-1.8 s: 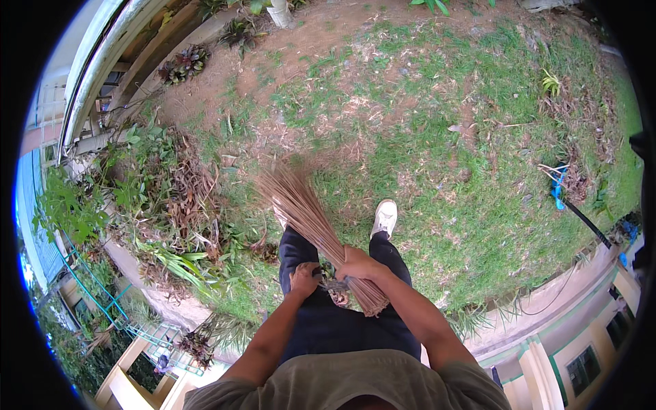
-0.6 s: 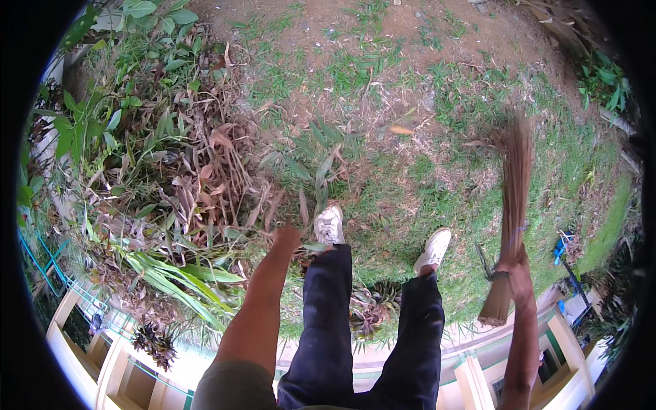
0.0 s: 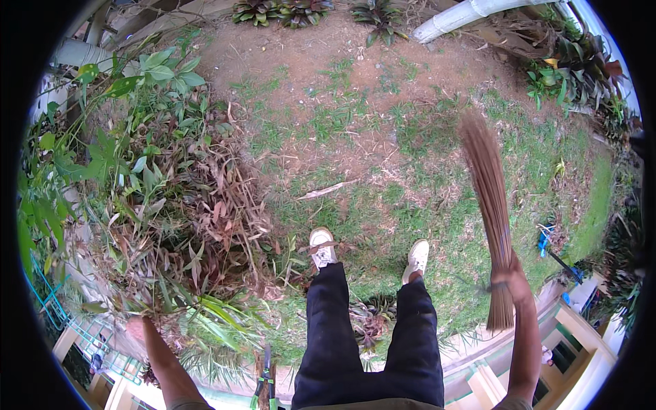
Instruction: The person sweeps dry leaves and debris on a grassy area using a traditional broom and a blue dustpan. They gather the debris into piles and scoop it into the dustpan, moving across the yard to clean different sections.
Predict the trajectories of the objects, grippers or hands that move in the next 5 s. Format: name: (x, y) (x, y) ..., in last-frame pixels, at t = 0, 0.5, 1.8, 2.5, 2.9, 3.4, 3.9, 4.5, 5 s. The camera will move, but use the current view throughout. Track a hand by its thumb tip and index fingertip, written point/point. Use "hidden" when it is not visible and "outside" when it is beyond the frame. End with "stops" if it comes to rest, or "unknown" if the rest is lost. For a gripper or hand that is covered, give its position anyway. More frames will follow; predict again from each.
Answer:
brown stick broom: (494, 220) (332, 292) (526, 334) (550, 311) (555, 302) (542, 312) (548, 308) (550, 302) (553, 280)
blue dustpan with black handle: (544, 239) (544, 239) (544, 239) (544, 239) (544, 239) (540, 242) (549, 253) (523, 258) (455, 267)
handful of leafy plant cuttings: (138, 287) (176, 262) hidden hidden hidden hidden hidden hidden hidden
heap of dry leaves and twigs: (554, 234) (554, 234) (554, 234) (554, 234) (554, 234) (553, 239) (565, 252) (550, 253) (503, 247)
left hand: (136, 291)/(135, 295) (192, 299)/(192, 300) (339, 288)/(327, 284) (521, 213)/(517, 210) (577, 267)/(570, 263) (564, 278)/(561, 277) (571, 287)/(570, 287) (548, 331)/(546, 331) (510, 361)/(506, 359)
right hand: (495, 278)/(498, 246) (405, 375)/(399, 327) (515, 366)/(512, 351) (547, 330)/(540, 327) (552, 317)/(548, 316) (540, 324)/(536, 323) (546, 317)/(543, 317) (546, 312)/(542, 311) (553, 289)/(548, 291)

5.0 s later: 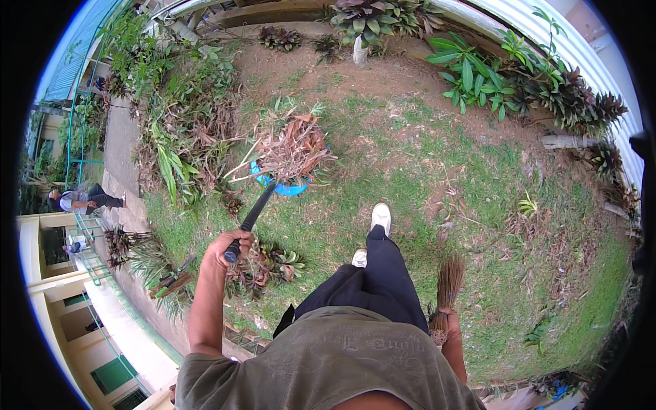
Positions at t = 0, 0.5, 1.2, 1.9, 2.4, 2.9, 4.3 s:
brown stick broom: (446, 297) (438, 252) (362, 268) (400, 303) (461, 356) (467, 354) (613, 314)
blue dustpan with black handle: (281, 176) (167, 160) (94, 141) (290, 117) (498, 183) (551, 228) (601, 308)
heap of dry leaves and twigs: (292, 148) (175, 133) (179, 134) hidden hidden hidden hidden
left hand: (245, 233)/(248, 234) (150, 198)/(150, 201) (134, 189)/(126, 190) (262, 189)/(258, 191) (483, 228)/(480, 224) (569, 252)/(566, 249) (607, 323)/(603, 321)
right hand: (442, 309)/(436, 310) (429, 269)/(426, 269) (347, 280)/(349, 281) (378, 316)/(381, 315) (438, 363)/(437, 359) (446, 366)/(439, 365) (601, 336)/(604, 330)

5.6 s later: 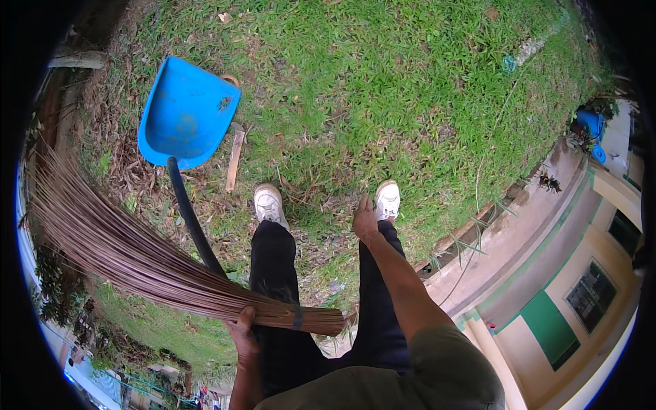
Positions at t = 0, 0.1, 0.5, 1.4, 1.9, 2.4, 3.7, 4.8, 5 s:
brown stick broom: (179, 285) (204, 287) (230, 279) (235, 257) (239, 251) (233, 261) (223, 270) (207, 262) (186, 260)
blue dustpan with black handle: (188, 115) (187, 136) (187, 146) (200, 133) (203, 134) (189, 145) (170, 163) (161, 164) (148, 166)
tuft of pulled grass weeds: hidden hidden (322, 170) (367, 156) (419, 164) (434, 146) (281, 151) (276, 74) (296, 106)
left hand: (251, 312)/(237, 297) (269, 307)/(254, 295) (293, 294)/(276, 289) (297, 279)/(278, 278) (301, 273)/(285, 271) (300, 279)/(282, 277) (288, 293)/(274, 287) (276, 296)/(265, 290) (248, 307)/(243, 296)
right hand: (353, 213)/(360, 195) (340, 196)/(344, 179) (324, 171)/(322, 172) (369, 160)/(370, 160) (417, 171)/(424, 163) (431, 144)/(430, 147) (294, 156)/(287, 147) (293, 83)/(296, 82) (319, 120)/(320, 119)

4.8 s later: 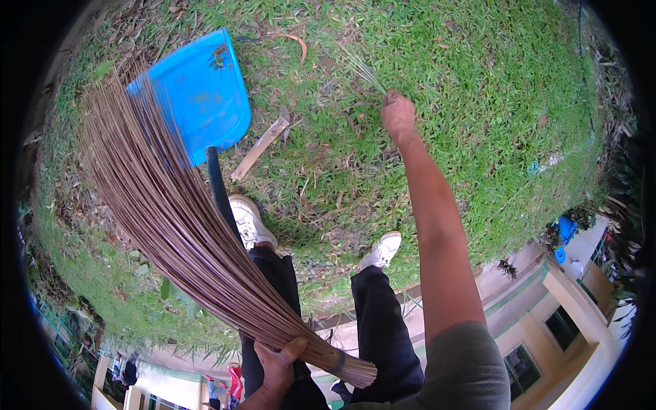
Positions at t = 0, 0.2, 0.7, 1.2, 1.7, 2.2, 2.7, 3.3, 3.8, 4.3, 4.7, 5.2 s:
brown stick broom: (205, 264) (183, 258) (163, 290) (213, 263) (201, 257) (200, 269) (191, 255) (170, 268) (161, 264) (165, 263) (137, 299) (126, 367)
blue dustpan with black handle: (195, 99) (179, 92) (141, 121) (163, 132) (147, 133) (156, 139) (143, 141) (135, 155) (132, 153) (108, 171) (97, 226) (196, 327)
tuft of pulled grass weeds: (373, 80) (385, 130) (477, 201) (470, 168) (474, 203) (424, 59) (367, 49) (318, 69) (259, 50) (377, 46) hidden hidden
left hand: (299, 340)/(276, 323) (273, 355)/(257, 332) (222, 339)/(219, 324) (266, 307)/(258, 296) (248, 304)/(238, 292) (264, 315)/(254, 306) (274, 326)/(264, 317) (258, 343)/(254, 326) (248, 340)/(249, 325) (245, 325)/(242, 312) (152, 314)/(179, 290) (80, 349)/(139, 335)
right hand: (385, 101)/(386, 101) (404, 160)/(402, 157) (478, 216)/(477, 216) (469, 167)/(463, 171) (473, 186)/(470, 191) (431, 71)/(435, 74) (351, 63)/(353, 68) (318, 69)/(316, 75) (268, 57)/(268, 50) (359, 51)/(370, 64) unknown

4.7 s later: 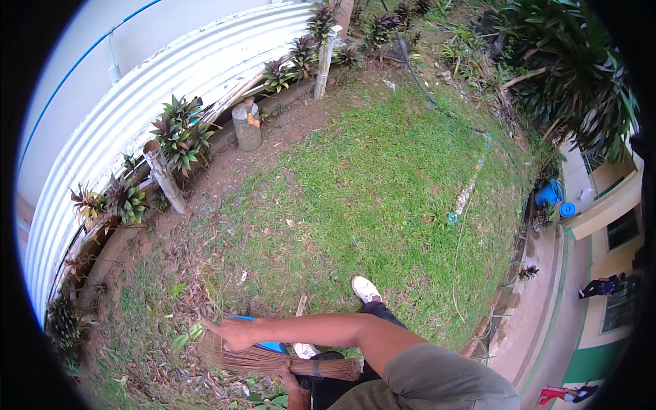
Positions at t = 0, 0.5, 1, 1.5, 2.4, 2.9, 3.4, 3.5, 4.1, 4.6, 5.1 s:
brown stick broom: (277, 363) (289, 353) (353, 239) (400, 146) (446, 100) (440, 99) (434, 121) stops
blue dustpan with black handle: (256, 338) (310, 328) (377, 252) (414, 151) (444, 96) (420, 87) (402, 103) stops
thin grass stalks: hidden hidden hidden hidden hidden hidden hidden hidden (426, 116) (420, 106) (420, 99)
left hand: (287, 361)/(294, 356) (280, 340)/(293, 344) (341, 226)/(353, 244) (391, 133)/(404, 140) (441, 91)/(443, 100) (442, 96)/(441, 104) (454, 122)/(451, 128) (454, 123)/(451, 128) (453, 121)/(451, 126) stops
right hand: (236, 348)/(211, 316) (435, 317)/(436, 314) (490, 272)/(488, 270) (486, 270)/(485, 271) (509, 158)/(507, 160) (475, 138)/(475, 140) (434, 114)/(433, 115) (436, 114)/(435, 115) (427, 117)/(426, 117) (423, 110)/(421, 107) (422, 100)/(423, 102)

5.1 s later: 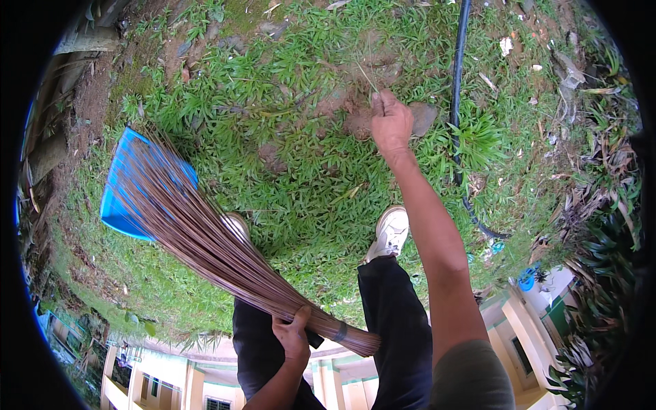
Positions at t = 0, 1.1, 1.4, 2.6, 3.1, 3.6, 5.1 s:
brown stick broom: (238, 269) (232, 274) (187, 311) outside (205, 401) (164, 405) (133, 355)
blue dustpan with black handle: (148, 187) (135, 196) (106, 219) (189, 407) (222, 402) (150, 391) (112, 333)
thin grass stalks: (371, 84) (368, 130) (474, 211) (478, 330) hidden hidden hidden
left hand: (305, 309)/(294, 303) (291, 313)/(283, 302) (209, 341)/(219, 323) outside/(198, 402) (204, 408)/(205, 403) (162, 400)/(165, 397) (124, 356)/(127, 355)
right hand: (370, 100)/(373, 105) (383, 151)/(378, 145) (455, 231)/(459, 224) (465, 336)/(466, 338) (344, 362)/(352, 359) outside/(159, 400) (141, 370)/(142, 358)

